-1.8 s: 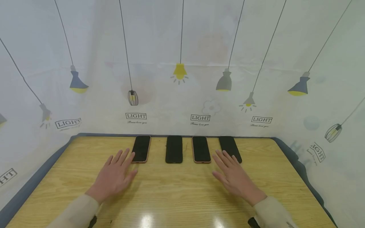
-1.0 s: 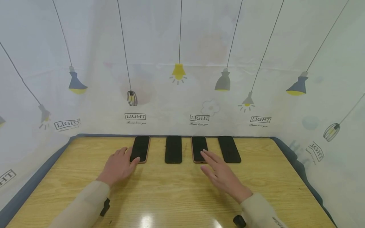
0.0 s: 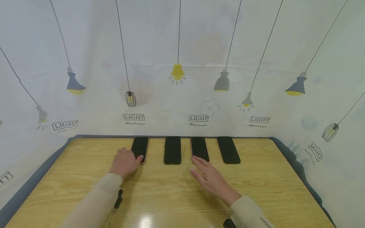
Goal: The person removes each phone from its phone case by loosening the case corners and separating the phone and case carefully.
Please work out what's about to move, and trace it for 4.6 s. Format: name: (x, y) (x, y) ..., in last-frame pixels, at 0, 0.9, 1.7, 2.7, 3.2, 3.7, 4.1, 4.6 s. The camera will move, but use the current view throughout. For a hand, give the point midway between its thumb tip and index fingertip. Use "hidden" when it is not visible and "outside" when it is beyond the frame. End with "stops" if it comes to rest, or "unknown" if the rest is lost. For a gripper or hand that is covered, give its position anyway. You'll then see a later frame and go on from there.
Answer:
smartphone with silver edge: (139, 150) (139, 150) (144, 154) (170, 165) (180, 169) (185, 171) stops
pink phone case: (140, 151) (140, 151) (144, 154) (170, 166) (180, 170) (185, 172) stops
left hand: (138, 156) (140, 157) (142, 158) (165, 171) (174, 175) (180, 179) stops
right hand: (191, 161) (188, 163) (186, 162) (191, 156) (192, 155) (193, 153) (193, 151) (193, 150)

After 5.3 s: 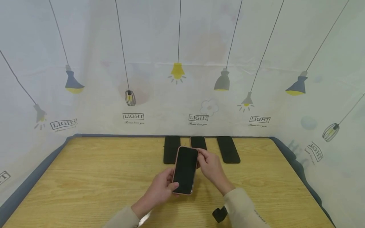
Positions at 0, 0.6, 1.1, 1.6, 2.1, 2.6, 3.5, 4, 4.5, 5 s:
smartphone with silver edge: (185, 170) (184, 172) (184, 173) (184, 174) (183, 174) (181, 174) (173, 161) (172, 158) stops
pink phone case: (185, 171) (184, 173) (184, 173) (184, 174) (183, 175) (181, 175) (173, 162) (172, 159) stops
left hand: (181, 176) (179, 179) (179, 178) (179, 179) (177, 181) (175, 180) (169, 169) (168, 165) stops
right hand: (196, 149) (195, 151) (194, 151) (194, 152) (194, 153) (191, 152) (182, 162) (179, 167) stops

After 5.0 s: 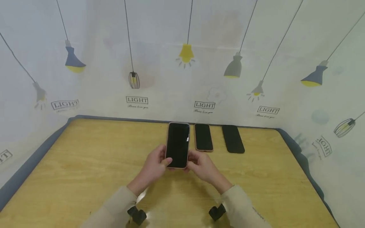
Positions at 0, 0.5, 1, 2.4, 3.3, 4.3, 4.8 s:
pink phone case: (177, 146) (177, 145) (178, 147) (177, 147) (175, 148) (169, 149) (168, 148)

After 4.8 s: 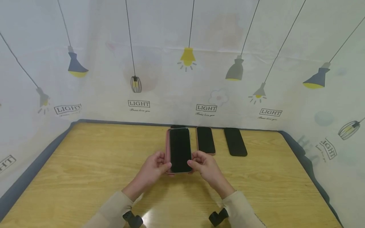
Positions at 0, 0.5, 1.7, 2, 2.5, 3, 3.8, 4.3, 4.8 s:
smartphone with silver edge: (180, 150) (182, 150) (180, 151) (183, 150) (185, 153) (183, 161) (177, 172) (174, 174) (170, 175)
pink phone case: (170, 151) (171, 150) (169, 152) (168, 151) (162, 144) (158, 139) (155, 137) stops
left hand: (172, 159) (173, 158) (172, 159) (167, 158) (158, 151) (154, 146) (153, 144) stops
right hand: (189, 159) (190, 159) (189, 159) (191, 159) (192, 161) (191, 168) (184, 178) (181, 180) (177, 181)

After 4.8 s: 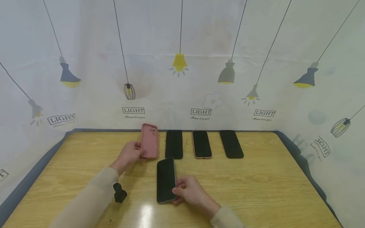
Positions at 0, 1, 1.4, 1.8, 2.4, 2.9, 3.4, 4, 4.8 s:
smartphone with silver edge: (167, 181) (160, 184) stops
left hand: (147, 147) (146, 146) (147, 147) (146, 148) (144, 149) (146, 144) (165, 145) (172, 143) (177, 148)
right hand: (174, 186) (173, 189) (178, 178) (181, 175) (183, 177) (185, 172) (189, 163) (191, 163) (194, 162)

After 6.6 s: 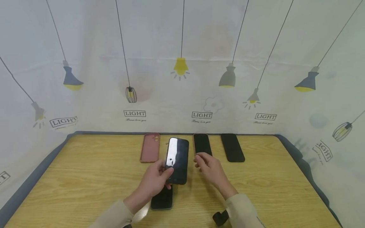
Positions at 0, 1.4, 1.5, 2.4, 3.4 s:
smartphone in black case: (177, 161) (184, 174) (183, 174) (185, 174) (187, 174)
left hand: (173, 167) (182, 179) (182, 180) (182, 178) (185, 178)

